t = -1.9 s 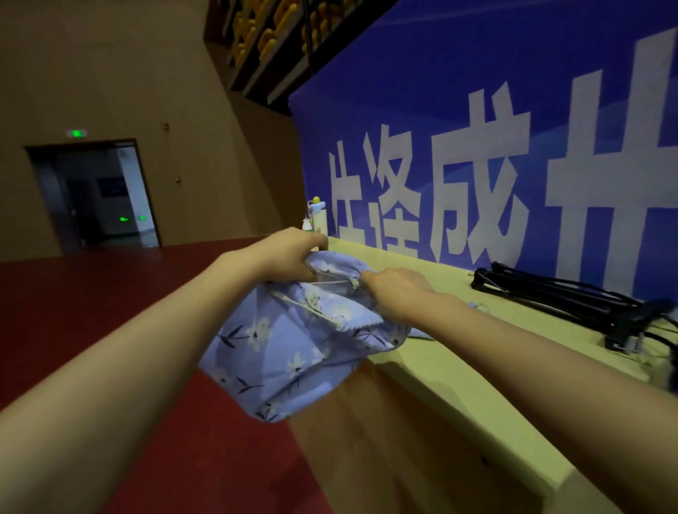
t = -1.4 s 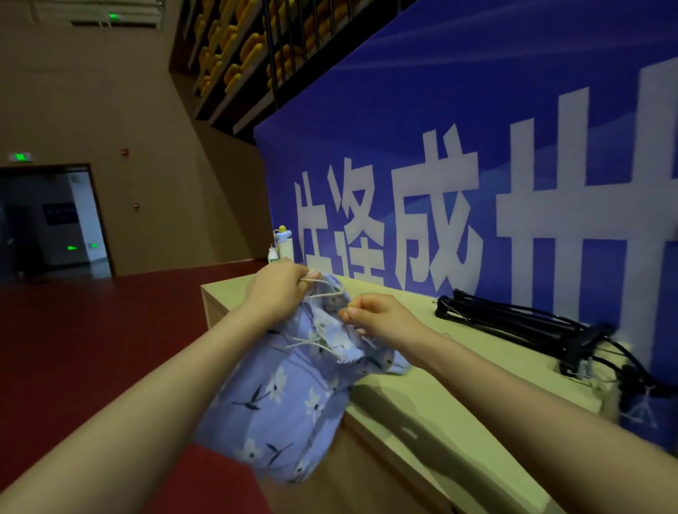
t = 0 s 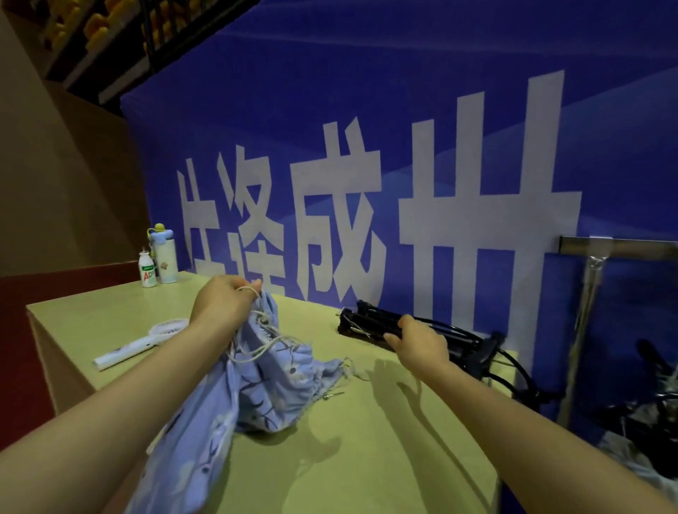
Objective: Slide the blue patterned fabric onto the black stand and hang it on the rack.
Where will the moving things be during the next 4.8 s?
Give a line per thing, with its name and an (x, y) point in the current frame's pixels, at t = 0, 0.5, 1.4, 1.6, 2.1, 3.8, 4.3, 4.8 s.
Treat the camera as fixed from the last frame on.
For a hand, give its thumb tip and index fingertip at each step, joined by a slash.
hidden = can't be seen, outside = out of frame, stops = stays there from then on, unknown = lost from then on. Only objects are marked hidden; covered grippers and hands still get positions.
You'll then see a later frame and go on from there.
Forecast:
blue floral drawstring bag: (217, 408) (224, 396) (71, 432) (54, 441) (30, 511) hidden (164, 501) outside
black pump-like stand: (413, 329) (417, 332) (339, 262) (282, 293) (222, 333) hidden (185, 326) (265, 320)
left hand: (258, 276)/(254, 300) (254, 285)/(244, 307) (65, 251)/(59, 279) (34, 260)/(26, 297) (129, 274)/(109, 305) unknown
right hand: (387, 329)/(400, 326) (411, 341)/(425, 342) (362, 285)/(373, 264) (322, 318)/(331, 282) (242, 347)/(251, 305) unknown

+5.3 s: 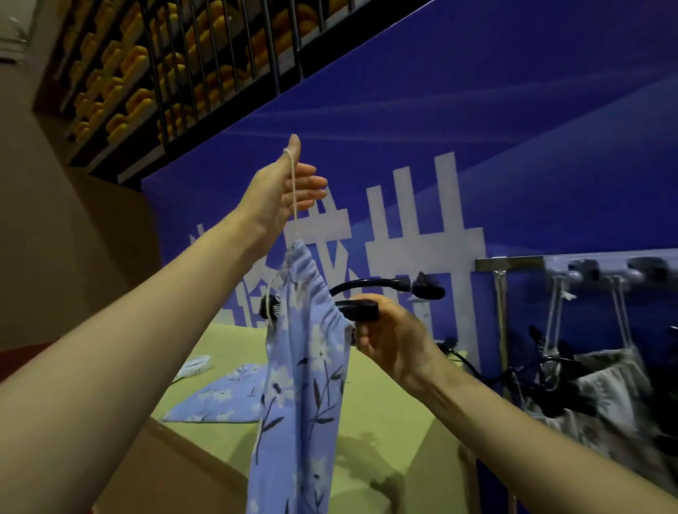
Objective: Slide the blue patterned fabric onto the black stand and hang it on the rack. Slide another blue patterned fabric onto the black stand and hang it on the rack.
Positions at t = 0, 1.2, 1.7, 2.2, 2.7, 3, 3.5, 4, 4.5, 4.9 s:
blue floral drawstring bag: (302, 387) outside outside outside outside outside outside hidden hidden hidden
blue floral drawstring bag: (222, 397) (222, 397) (222, 397) (222, 397) (222, 397) (222, 397) (222, 397) (222, 397) (240, 393) (240, 393)
black pump-like stand: (355, 311) outside outside outside outside outside outside hidden hidden hidden
left hand: (293, 139)/(318, 171) outside outside outside outside outside (461, 320)/(463, 323) (271, 392)/(266, 400) (307, 391)/(297, 392) (293, 385)/(293, 391)
right hand: (366, 307)/(351, 305) outside outside outside outside outside (508, 294)/(507, 307) (343, 384)/(348, 385) (321, 392)/(321, 382) (319, 394)/(317, 396)

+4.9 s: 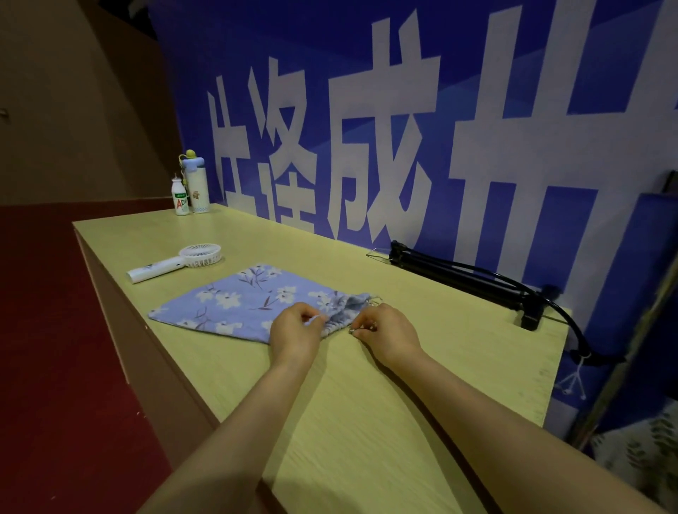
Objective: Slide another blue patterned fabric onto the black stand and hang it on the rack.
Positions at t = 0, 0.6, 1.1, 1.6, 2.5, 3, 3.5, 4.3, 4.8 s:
blue floral drawstring bag: (249, 304) (246, 308) (235, 306) (161, 385) (322, 337) (346, 331) (339, 337) (267, 322) (206, 352)
black pump-like stand: (466, 280) (466, 280) (466, 280) (466, 280) (466, 280) (466, 276) (459, 285) (434, 216) (394, 234)
left hand: (322, 311)/(320, 319) (290, 319)/(307, 305) (191, 218)/(220, 215) (125, 240)/(154, 246) (364, 190)/(368, 191) (384, 217)/(390, 214) (370, 225)/(377, 223) (260, 186)/(269, 185) (241, 149)/(251, 163)
right hand: (355, 329)/(352, 330) (368, 313)/(359, 316) (226, 284)/(232, 304) (174, 339)/(177, 362) (457, 241)/(451, 255) (463, 276)/(474, 260) (460, 289)/(484, 282) (469, 243)/(483, 223) (432, 247)/(441, 215)

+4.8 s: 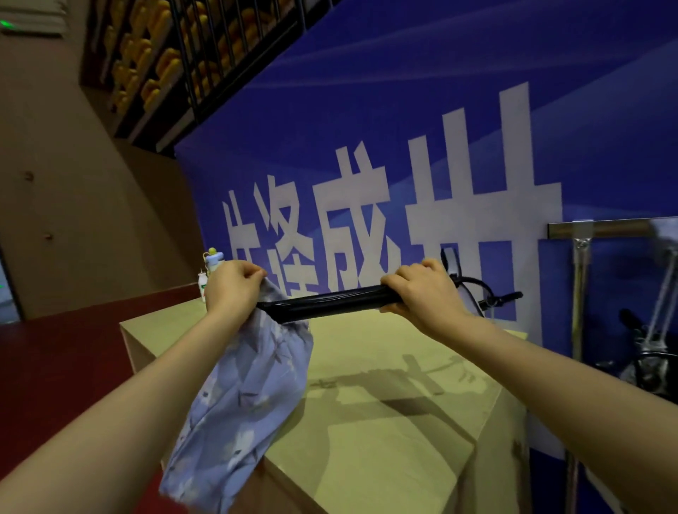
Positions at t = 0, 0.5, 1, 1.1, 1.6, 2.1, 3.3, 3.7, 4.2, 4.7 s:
blue floral drawstring bag: (242, 408) (267, 421) (288, 413) (296, 411) (311, 395) (380, 343) outside outside outside outside
black pump-like stand: (355, 300) (331, 298) (306, 263) (303, 261) (324, 276) (358, 209) outside outside outside outside
left hand: (256, 267)/(262, 271) (345, 289)/(330, 307) (318, 270)/(315, 286) (317, 262)/(317, 282) (320, 242)/(325, 268) (344, 160)/(372, 194) outside outside outside outside
right hand: (379, 305)/(382, 283) (335, 293)/(339, 280) (327, 300)/(341, 281) (323, 314)/(339, 318) (344, 258)/(339, 272) (384, 175)/(380, 192) unknown

